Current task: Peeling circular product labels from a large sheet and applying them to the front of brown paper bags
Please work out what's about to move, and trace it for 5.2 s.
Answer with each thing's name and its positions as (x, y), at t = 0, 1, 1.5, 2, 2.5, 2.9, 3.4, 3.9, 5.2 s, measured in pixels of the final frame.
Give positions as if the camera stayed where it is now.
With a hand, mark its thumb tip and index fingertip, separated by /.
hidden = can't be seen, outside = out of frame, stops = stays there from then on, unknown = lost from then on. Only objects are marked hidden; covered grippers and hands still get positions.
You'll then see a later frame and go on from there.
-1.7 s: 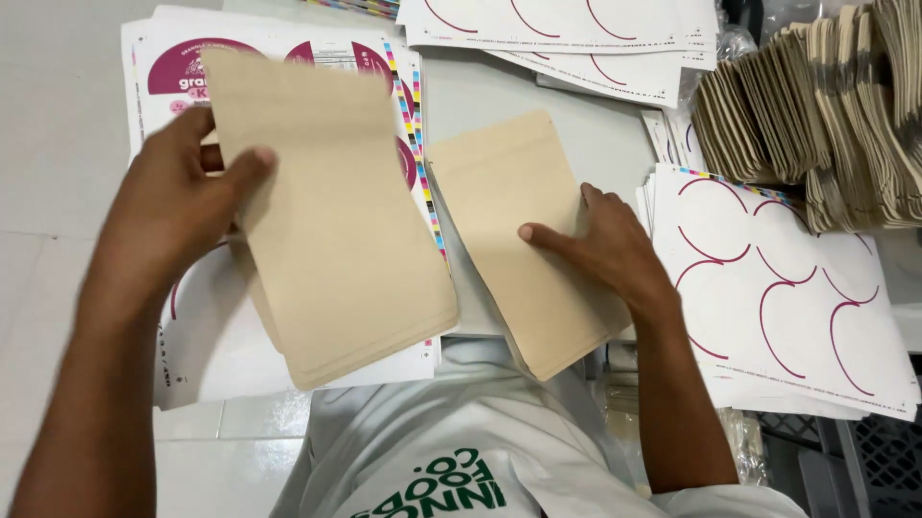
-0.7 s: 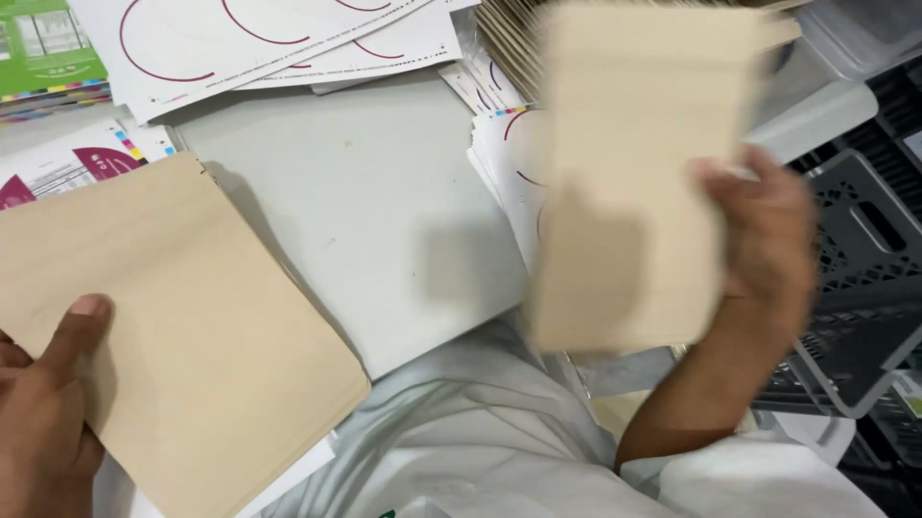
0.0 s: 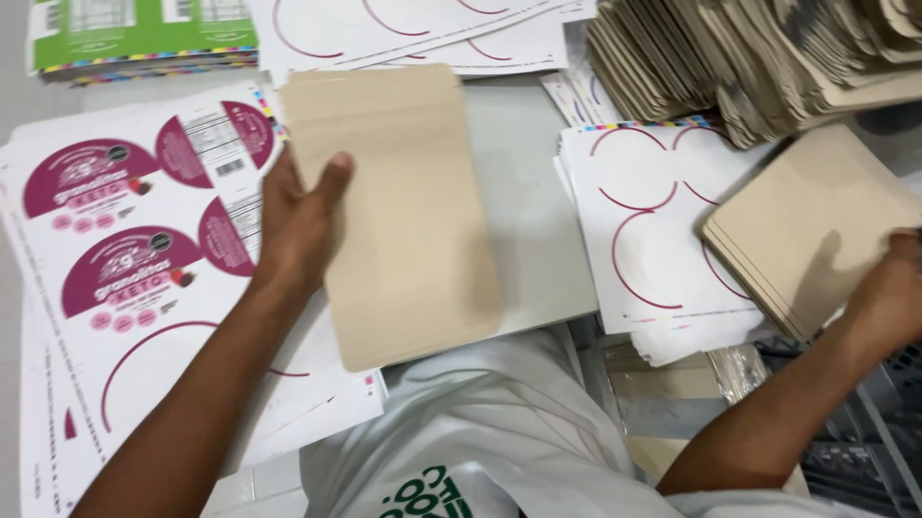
stack of brown paper bags: (392, 216) (428, 253) stops
stack of brown paper bags: (821, 230) (675, 275) stops
printed label sheet: (180, 273) (178, 305) (250, 277) (293, 297) (362, 271) (338, 289) (328, 238) (380, 57) (342, 93)
round magenta nutrition label: (242, 230) (230, 238) (301, 227) (342, 251) (557, 509) (522, 510) stops
round magenta nutrition label: (215, 144) (198, 151) (293, 123) (351, 173) (381, 148) (377, 118) (251, 72) (264, 83) (432, 215)
brown paper bag: (392, 216) (431, 223) stops
left hand: (346, 151)/(323, 114) (391, 352)/(373, 321) (382, 284)/(361, 226) (386, 270)/(388, 260) outside (408, 183)/(393, 132) (122, 63)/(102, 95) (179, 137)/(192, 111) (400, 183)/(377, 159)
right hand: (912, 231)/(894, 245) (486, 232)/(490, 199) (383, 279)/(370, 256) (419, 288)/(403, 253) (481, 197)/(452, 197) (419, 185)/(412, 157) (431, 195)/(415, 169) (478, 9)/(470, 39) (409, 299)/(391, 241)

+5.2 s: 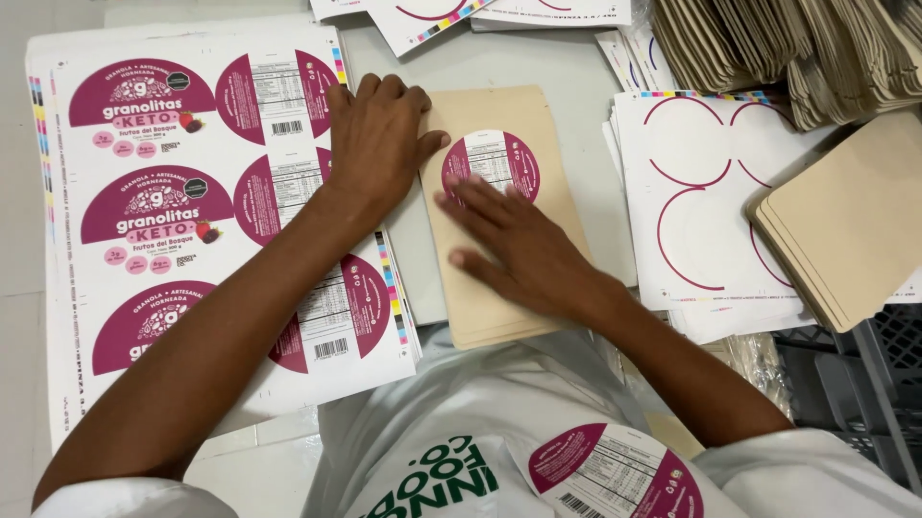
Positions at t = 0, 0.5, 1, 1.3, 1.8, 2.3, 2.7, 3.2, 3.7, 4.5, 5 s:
round magenta nutrition label: (614, 478) (614, 478) (618, 475) (624, 464) (589, 351) (503, 196) (489, 187) (502, 181) (582, 172) stops
round magenta nutrition label: (490, 170) (525, 138) (636, 138) (634, 141) (634, 141) (634, 141) (634, 141) (634, 141) hidden hidden hidden
brown paper bag: (504, 213) (531, 155) (648, 169) (649, 173) (649, 173) (649, 173) (649, 173) (649, 173) hidden hidden hidden
brown paper bag: hidden hidden (501, 209) (501, 209) (501, 209) (501, 209) (501, 209) (513, 202) (648, 178) (561, 209) (561, 209)
printed label sheet: (216, 223) (216, 223) (216, 223) (216, 223) (216, 223) (216, 223) (216, 223) (216, 223) (227, 230) (224, 235) (276, 226)
round magenta nutrition label: (329, 312) (329, 312) (329, 312) (329, 312) (329, 312) (329, 312) (329, 312) (329, 312) (306, 310) (296, 303) (236, 229)
round magenta nutrition label: (288, 197) (288, 197) (288, 197) (288, 197) (288, 197) (288, 197) (288, 197) (288, 197) (303, 204) (300, 199) (341, 145)
round magenta nutrition label: (278, 96) (278, 96) (278, 96) (278, 96) (278, 96) (278, 96) (278, 96) (278, 96) (278, 103) (221, 105) (242, 77)
left hand: (444, 136)/(422, 108) (449, 103)/(419, 29) (605, 435)/(583, 435) (594, 440)/(576, 442) (505, 293)/(522, 307) (457, 155)/(446, 170) (450, 145)/(423, 101) (456, 115)/(441, 101) (401, 392)/(391, 277) (372, 354)/(363, 308) (175, 220)/(220, 251)
right hand: (456, 257)/(438, 195) (595, 184)/(629, 202) (700, 170)/(724, 146) (591, 333)/(560, 321) (625, 386)/(605, 392) (537, 150)/(549, 174) (517, 155)/(551, 156) (555, 237)/(594, 171) (712, 153)/(749, 104) (381, 329)/(367, 316) (458, 293)/(440, 273)

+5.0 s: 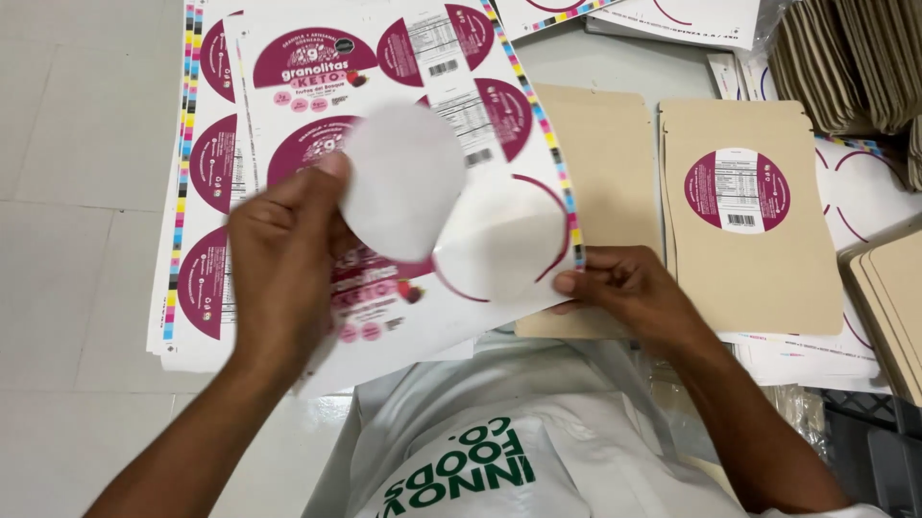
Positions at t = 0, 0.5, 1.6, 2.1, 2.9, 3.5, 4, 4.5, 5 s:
printed label sheet: (403, 187) (404, 162) (452, 203) (462, 212) outside (552, 14) stops
round magenta nutrition label: (401, 183) (644, 433) stops
round magenta nutrition label: (473, 122) (465, 149) (452, 475) (451, 440) (451, 440) (451, 440) (451, 440) (451, 440) (457, 449)
round magenta nutrition label: (435, 45) (440, 58) (484, 83) (549, 55) outside (586, 188) (572, 168) (588, 157) (734, 160)
brown paper bag: (602, 194) (602, 194) (602, 194) (602, 194) (602, 194) (602, 194) (602, 194) (595, 179) (744, 189)
left hand: (340, 164)/(369, 200) (579, 306)/(606, 240) outside/(492, 448) (533, 99)/(536, 91) (401, 4)/outside (552, 141)/(535, 162) (546, 131)/(523, 95) (558, 105)/(551, 71) (469, 396)/(422, 426)
right hand: (555, 285)/(535, 263) (523, 194)/(510, 186) (549, 133)/(528, 142) (551, 115)/(540, 87) outside (624, 140)/(626, 186) (608, 141)/(639, 149) (619, 213)/(650, 162) (697, 226)/(703, 198)

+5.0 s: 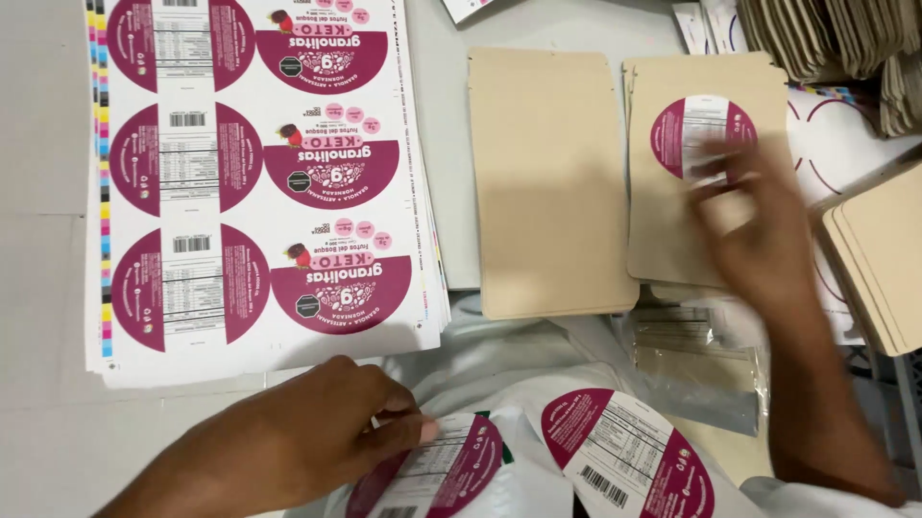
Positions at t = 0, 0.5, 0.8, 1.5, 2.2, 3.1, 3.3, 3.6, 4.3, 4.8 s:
round magenta nutrition label: (625, 458) (625, 458) (625, 458) (625, 458) (639, 476) (578, 202) (563, 168) (550, 165) (586, 162) (751, 170)
round magenta nutrition label: (429, 468) (412, 237) (553, 174) (550, 152) (713, 127) (722, 128) (722, 128) (722, 128) (722, 128) hidden
brown paper bag: (549, 180) (549, 180) (549, 180) (549, 180) (723, 158) (757, 164) (757, 164) (757, 164) (757, 164) hidden
brown paper bag: hidden hidden hidden hidden (557, 184) (557, 184) (557, 184) (557, 184) (584, 177) (758, 199)
round magenta nutrition label: (180, 43) (180, 43) (180, 43) (180, 43) (180, 43) (180, 43) (180, 43) (180, 43) (180, 43) (163, 31)
left hand: (434, 418)/(384, 456) (369, 179)/(359, 181) (523, 113)/(511, 122) (512, 105)/(494, 66) (630, 408)/(590, 420) (540, 138)/(538, 150) (536, 110)/(523, 114) (524, 121)/(511, 95) (551, 76)/(540, 46) (179, 70)/(85, 64)
right hand: (673, 212)/(679, 183) (555, 324)/(514, 332) (608, 142)/(608, 182) (510, 229)/(496, 165) (793, 190)/(834, 149) (644, 163)/(621, 197) (603, 138)/(615, 166) (585, 136)/(606, 151) (649, 199)/(657, 188) (820, 167)/(883, 125)

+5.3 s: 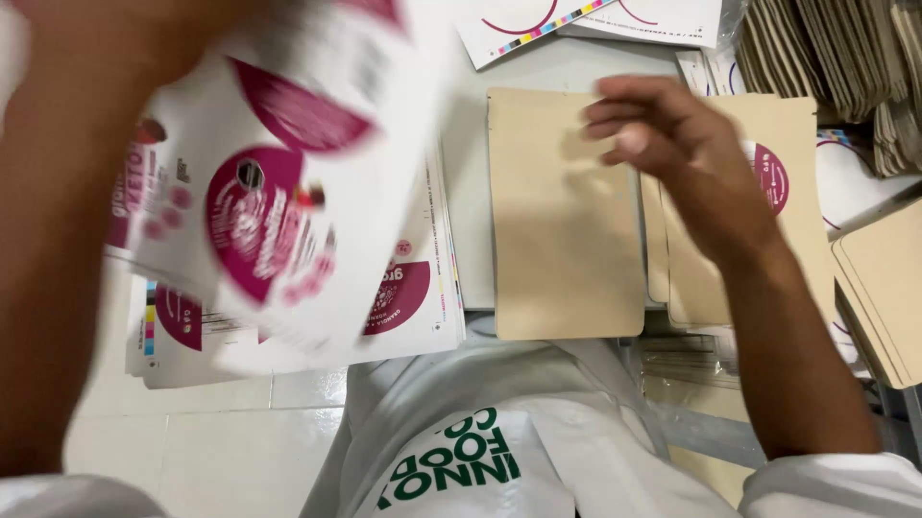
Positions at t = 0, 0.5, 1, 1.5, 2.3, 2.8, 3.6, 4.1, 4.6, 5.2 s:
printed label sheet: (281, 151) (350, 159) (354, 174) (382, 171) (415, 183) (437, 185) (444, 214) (451, 203) (538, 28) (527, 38)
round magenta nutrition label: (320, 123) (463, 198) (445, 207) (687, 490) (672, 471) stops
round magenta nutrition label: (302, 156) (413, 126) (420, 136) (438, 143) (475, 169) (411, 121) (450, 456) stops
round magenta nutrition label: (274, 208) (373, 42) (384, 59) (392, 61) (448, 57) (468, 27) (515, 64) (521, 49) outside (581, 203)
left hand: (408, 39)/(405, 30) (517, 243)/(491, 208) (408, 181)/(430, 220) (661, 515)/(706, 498) (399, 145)/(408, 131) (348, 100)/(357, 106) (524, 104)/(527, 94) (506, 88)/(501, 87) outside (548, 167)/(515, 183)
right hand: (621, 139)/(601, 93) (524, 193)/(512, 213) (524, 252)/(507, 246) (508, 171)/(503, 176) (534, 230)/(514, 213) (544, 229)/(526, 202) (540, 125)/(521, 97) (540, 137)/(530, 139) outside (621, 173)/(639, 215)

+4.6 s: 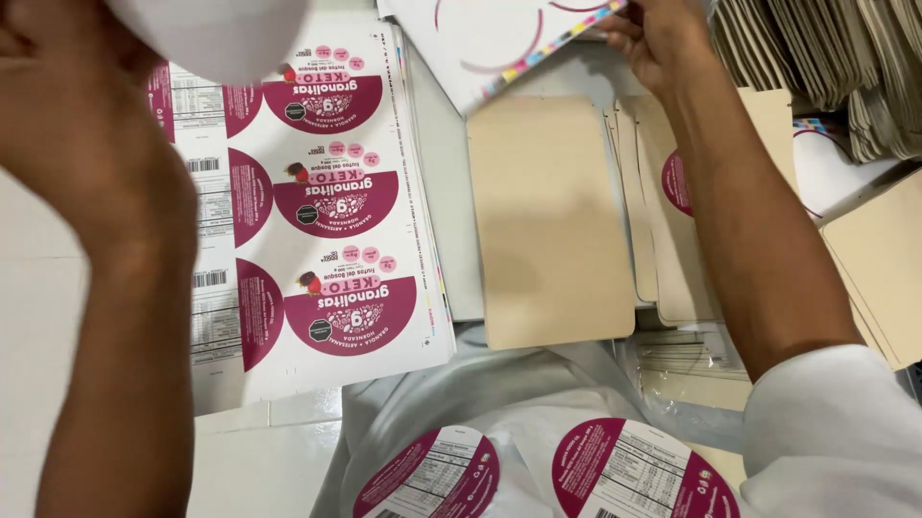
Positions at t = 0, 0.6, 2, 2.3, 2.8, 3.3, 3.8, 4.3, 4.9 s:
printed label sheet: (504, 40) (486, 60) stops
round magenta nutrition label: (641, 472) (641, 472) (641, 472) (641, 472) (641, 472) (641, 472) (641, 472) (641, 472) (667, 487)
round magenta nutrition label: (428, 475) (428, 475) (428, 475) (452, 485) (410, 424) (553, 203) (538, 196) (566, 169) (689, 172)
round magenta nutrition label: (209, 32) (553, 214) (577, 177) (704, 170) (704, 170) (704, 170) (704, 170) (704, 170) hidden
brown paper bag: (550, 220) (550, 220) (583, 188) (731, 204) (731, 204) (731, 204) (731, 204) (731, 204) hidden
brown paper bag: hidden hidden hidden (552, 221) (552, 221) (552, 221) (552, 221) (573, 184) (714, 200)
left hand: outside/(81, 39) (518, 181)/(489, 196) (505, 150)/(479, 123) (453, 434)/(397, 472) (356, 355)/(373, 362) (515, 159)/(504, 165) (501, 150)/(485, 119) (512, 102)/(491, 78) (630, 426)/(642, 432)
right hand: outside (594, 180)/(614, 221) (654, 203)/(677, 218) (694, 231)/(711, 193) (490, 433)/(483, 434) (593, 171)/(598, 205) (561, 173)/(592, 166) (626, 214)/(661, 177) (634, 433)/(610, 425)

